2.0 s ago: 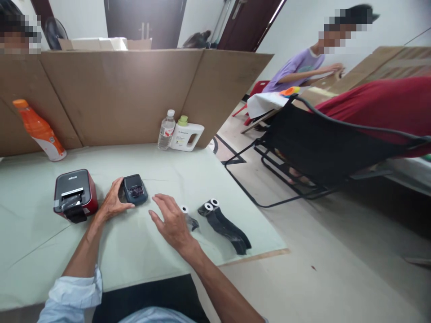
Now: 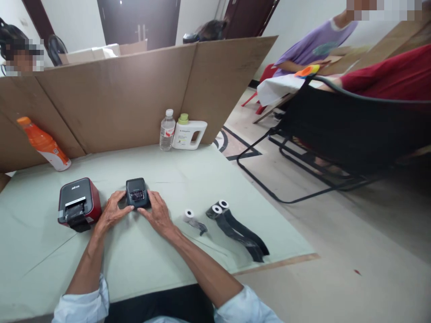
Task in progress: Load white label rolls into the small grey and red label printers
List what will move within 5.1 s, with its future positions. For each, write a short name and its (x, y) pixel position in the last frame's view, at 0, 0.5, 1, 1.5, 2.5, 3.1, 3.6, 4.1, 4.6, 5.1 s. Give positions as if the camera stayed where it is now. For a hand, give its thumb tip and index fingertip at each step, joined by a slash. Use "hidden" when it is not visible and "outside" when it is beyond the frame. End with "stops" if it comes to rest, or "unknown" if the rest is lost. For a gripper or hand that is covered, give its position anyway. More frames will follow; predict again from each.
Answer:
left hand: (132, 206)/(130, 193) (127, 190)/(128, 186) (127, 190)/(127, 180) (127, 192)/(128, 181) (128, 190)/(129, 180) (129, 192)/(129, 179) (128, 192)/(129, 179) (129, 183)/(128, 177) (128, 188)/(129, 179) (130, 191)/(133, 182)

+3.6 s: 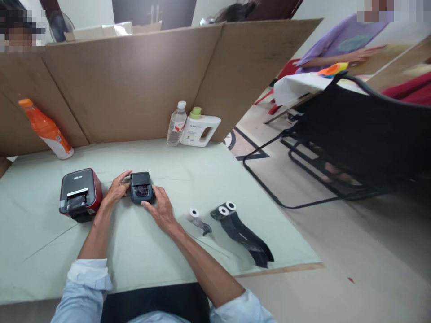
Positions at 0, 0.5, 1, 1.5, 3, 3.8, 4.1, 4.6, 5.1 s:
thin dark label roll: hidden hidden hidden (137, 178) (152, 193) (174, 203) (205, 193) (204, 199) (203, 200)
left hand: (131, 185)/(133, 171) (133, 176)/(132, 169) (131, 181)/(133, 172) (133, 184)/(136, 175) (161, 196)/(156, 200) (180, 206)/(188, 203) (205, 195)/(218, 195) (204, 202)/(217, 204) (203, 204)/(217, 197)
right hand: (143, 201)/(149, 185) (142, 200)/(149, 184) (143, 199)/(148, 182) (143, 198)/(148, 181) (159, 191)/(158, 197) (200, 221)/(193, 220) (230, 218)/(220, 213) (222, 224)/(215, 224) (220, 226)/(216, 220)

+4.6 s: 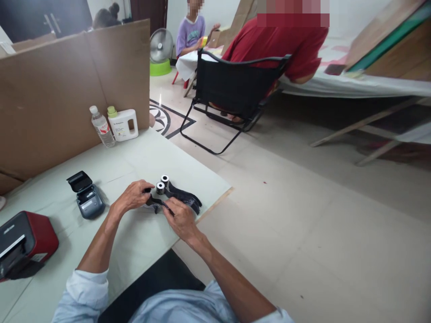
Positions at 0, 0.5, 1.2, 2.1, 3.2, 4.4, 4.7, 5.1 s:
small white label roll with dark tail: hidden hidden (138, 205) (93, 210) (84, 202) stops
left hand: (145, 195)/(156, 190) (144, 197)/(153, 185) (137, 207)/(143, 201) (89, 217)/(92, 212) (78, 211)/(82, 205) (79, 208)/(83, 200) (81, 208)/(86, 201) (81, 209)/(88, 202)
right hand: (164, 205)/(160, 208) (163, 208)/(159, 204) (152, 219)/(150, 206) (106, 214)/(94, 215) (91, 208)/(84, 211) (91, 210)/(84, 205) stops

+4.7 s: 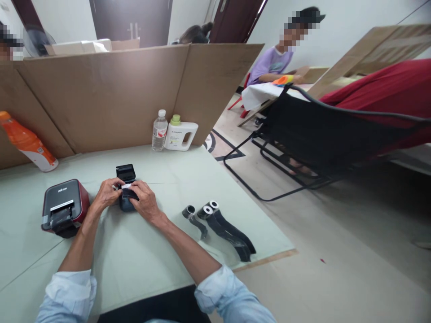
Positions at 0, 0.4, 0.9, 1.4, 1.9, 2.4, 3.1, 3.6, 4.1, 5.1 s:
left hand: (120, 190)/(126, 186) (120, 191)/(127, 187) (120, 191)/(129, 193) (120, 191)/(130, 191) (120, 191)/(130, 191) (114, 178)/(115, 170) (117, 196)/(123, 186) (125, 211)/(122, 188) (127, 210)/(124, 190) (129, 207)/(120, 183)
right hand: (130, 195)/(125, 190) (128, 195)/(124, 192) (128, 194)/(124, 194) (127, 195)/(124, 196) (126, 196)/(124, 197) (125, 197)/(123, 196) (126, 200)/(124, 200) (128, 214)/(130, 188) (130, 215)/(131, 189) (127, 211)/(132, 181)

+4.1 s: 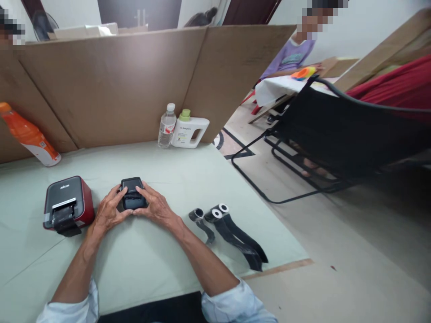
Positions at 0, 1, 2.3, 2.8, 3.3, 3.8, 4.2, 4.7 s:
small grey label printer: (133, 194) (130, 191) (173, 180) stops
red and black label printer: (68, 205) (68, 205) (68, 205) (68, 206) (71, 206) (78, 201) (120, 198) (125, 199)
right hand: (133, 213)/(135, 187) (130, 209)/(136, 178) (150, 185)/(151, 172) (136, 201)/(134, 202) (94, 237)/(95, 203) (80, 247)/(87, 198) (125, 228)/(128, 193) (140, 204)/(138, 186)

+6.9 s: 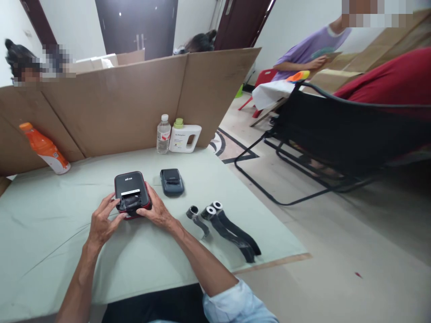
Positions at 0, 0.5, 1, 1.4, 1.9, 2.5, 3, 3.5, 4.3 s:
label roll with wide black tail: hidden hidden hidden hidden (131, 202) (133, 200) (130, 188) (129, 192) (125, 188)
left hand: (124, 212)/(122, 200) (123, 212)/(121, 200) (123, 211)/(122, 201) (122, 212)/(120, 200) (122, 213)/(121, 200) (125, 208)/(131, 197) (124, 186)/(124, 193) (127, 192)/(127, 193) (129, 194)/(131, 187)
right hand: (135, 212)/(143, 181) (134, 216)/(143, 181) (133, 217)/(143, 181) (133, 216)/(141, 181) (132, 215)/(137, 183) (134, 215)/(139, 181) (144, 194)/(145, 177) (134, 186)/(127, 188) (124, 171)/(123, 176)

